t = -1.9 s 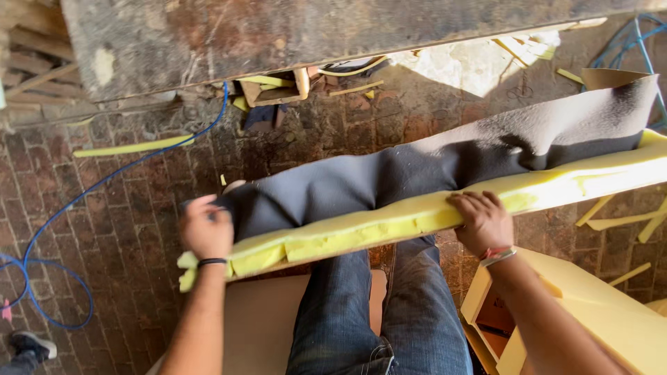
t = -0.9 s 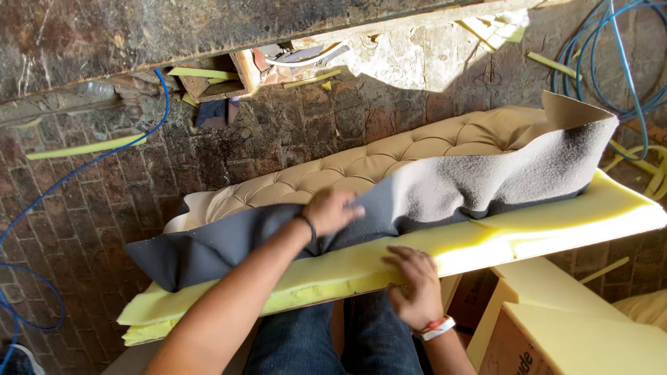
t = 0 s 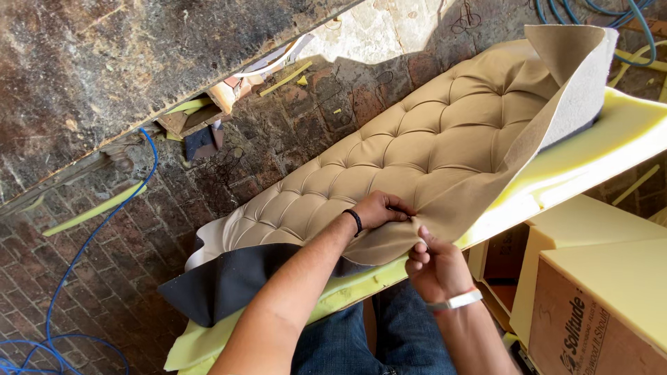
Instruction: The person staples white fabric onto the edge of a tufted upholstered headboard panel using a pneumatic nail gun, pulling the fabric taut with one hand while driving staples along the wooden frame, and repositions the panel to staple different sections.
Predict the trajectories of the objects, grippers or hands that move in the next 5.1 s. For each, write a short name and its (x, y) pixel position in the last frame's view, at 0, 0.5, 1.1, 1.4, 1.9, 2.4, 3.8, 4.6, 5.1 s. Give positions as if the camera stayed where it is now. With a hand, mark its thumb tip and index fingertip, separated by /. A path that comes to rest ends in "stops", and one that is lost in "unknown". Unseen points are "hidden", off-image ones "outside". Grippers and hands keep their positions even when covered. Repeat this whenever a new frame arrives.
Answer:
tufted upholstered headboard panel: (417, 187) (423, 180) (433, 178) (427, 182) (435, 179) (432, 180) (391, 157) (409, 152) (371, 118)
left hand: (409, 218)/(418, 211) (410, 210)/(414, 209) (404, 224)/(409, 219) (408, 209)/(410, 204) (415, 246)/(415, 241) (408, 239)/(404, 194) (391, 220)/(377, 168) (396, 201)/(388, 151) (359, 145)/(350, 95)
right hand: (426, 229)/(425, 234) (443, 265)/(440, 282) (432, 247)/(428, 258) (445, 268)/(436, 279) (430, 255)/(423, 272) (413, 235)/(410, 256) (409, 208)/(403, 218) (389, 196)/(381, 197) (431, 118)/(428, 110)

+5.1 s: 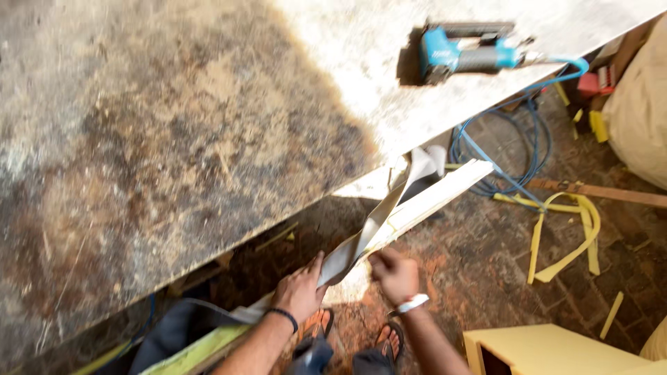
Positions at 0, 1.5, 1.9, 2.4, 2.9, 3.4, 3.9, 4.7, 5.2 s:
tufted upholstered headboard panel: (333, 266) (332, 261) (333, 259) (334, 285) (343, 315) (339, 331) (359, 341) (362, 342) (354, 345)
blue pneumatic nail gun: (469, 50) (345, 304) (341, 304) (315, 156) (321, 195) hidden hidden hidden hidden
left hand: (326, 287)/(318, 250) (314, 276)/(306, 263) (306, 270)/(303, 253) (338, 296)/(330, 280) outside/(316, 335) outside outside outside outside
right hand: (373, 264)/(371, 258) (339, 327)/(349, 320) (334, 321)/(343, 313) (312, 190)/(299, 154) (340, 359)/(348, 354) outside outside outside outside

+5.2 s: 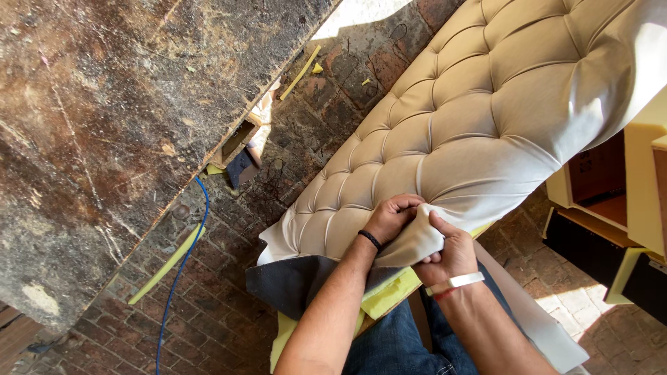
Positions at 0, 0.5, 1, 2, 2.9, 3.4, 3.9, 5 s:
tufted upholstered headboard panel: (453, 141) (458, 143) (455, 142) (436, 125) (449, 130) (443, 117) (449, 117) (440, 109)
left hand: (420, 210)/(426, 208) (423, 203)/(423, 206) (415, 213)/(421, 212) (353, 266)/(354, 247) (420, 207)/(411, 200) (402, 234)/(412, 198) (417, 218)/(409, 200) (364, 203)/(379, 172)
right hand: (436, 212)/(429, 214) (462, 250)/(458, 270) (457, 237)/(447, 249) (429, 216)/(421, 233) (414, 226)/(422, 244) (419, 206)/(414, 217) (414, 206)/(408, 226) (404, 207)/(403, 230)

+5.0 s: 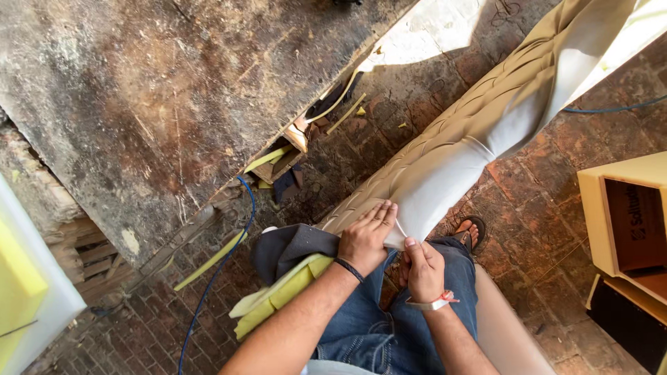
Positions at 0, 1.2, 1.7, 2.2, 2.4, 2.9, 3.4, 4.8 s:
tufted upholstered headboard panel: (453, 156) (420, 147) (409, 120) (407, 113) (403, 108) (403, 106) (402, 107) (430, 156)
blue pneumatic nail gun: hidden hidden outside outside (422, 25) (378, 185) (379, 183) hidden
left hand: (378, 230)/(394, 204) (399, 207)/(373, 164) (372, 171)/(359, 137) (361, 156)/(347, 129) (359, 154)/(344, 128) (348, 154)/(334, 141) (329, 151)/(332, 143) (416, 237)/(407, 208)
right hand: (412, 238)/(410, 259) (412, 201)/(407, 210) (387, 163)/(389, 173) outside (421, 64)/(434, 13) (371, 205)/(380, 199) (372, 200)/(380, 196) (387, 210)/(389, 190)

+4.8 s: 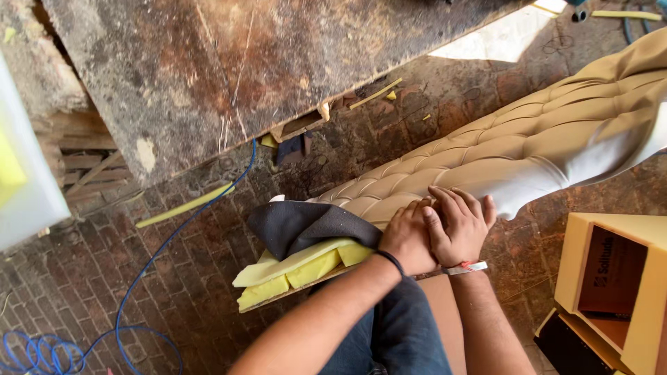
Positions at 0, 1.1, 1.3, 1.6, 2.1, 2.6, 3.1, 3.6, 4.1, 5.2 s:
tufted upholstered headboard panel: (485, 167) (430, 197) (430, 206) (434, 209) (439, 211) (440, 219) (445, 223) (440, 213) (445, 203) (439, 194)
left hand: (441, 242)/(437, 212) (342, 283)/(346, 284) (371, 257)/(378, 254) (372, 262)/(381, 260) (380, 256)/(383, 254) (369, 294)/(373, 285) (378, 287)/(375, 277) (374, 284)/(372, 278) (378, 277)/(383, 228) (339, 265)/(358, 244)
right hand: (426, 209)/(431, 189) (366, 278)/(364, 283) (369, 280)/(368, 281) (376, 268)/(373, 275) (384, 302)/(373, 310) (386, 308)/(377, 318) (374, 300)/(373, 314) (386, 283)/(372, 296) (369, 283)/(366, 292) (360, 279)/(355, 296)

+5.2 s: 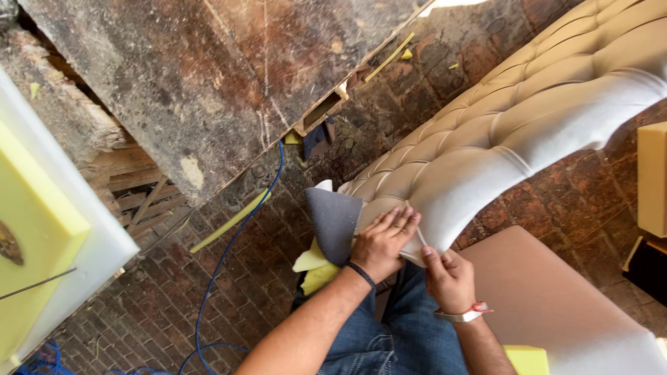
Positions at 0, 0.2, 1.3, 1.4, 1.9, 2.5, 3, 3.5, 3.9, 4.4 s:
tufted upholstered headboard panel: (495, 135) (490, 122) (484, 81) (493, 64) (492, 54) (463, 59) (460, 60) (517, 36) (506, 73) (460, 159)
blue pneumatic nail gun: hidden hidden outside outside outside (403, 183) (387, 179) (436, 58) outside hidden
left hand: (401, 239)/(417, 212) (391, 222)/(405, 197) (384, 177)/(371, 140) (383, 172)/(370, 135) (376, 156)/(361, 125) (368, 147)/(349, 120) (346, 146)/(346, 120) (380, 162)/(363, 136) (397, 180)/(380, 150) (353, 251)/(346, 239)
right hand: (428, 248)/(427, 267) (415, 231)/(414, 246) (386, 174)/(379, 181) (393, 168)/(387, 173) outside (404, 201)/(405, 187) (382, 194)/(386, 182) (422, 114)/(444, 36) (354, 19)/outside (388, 239)/(406, 213)

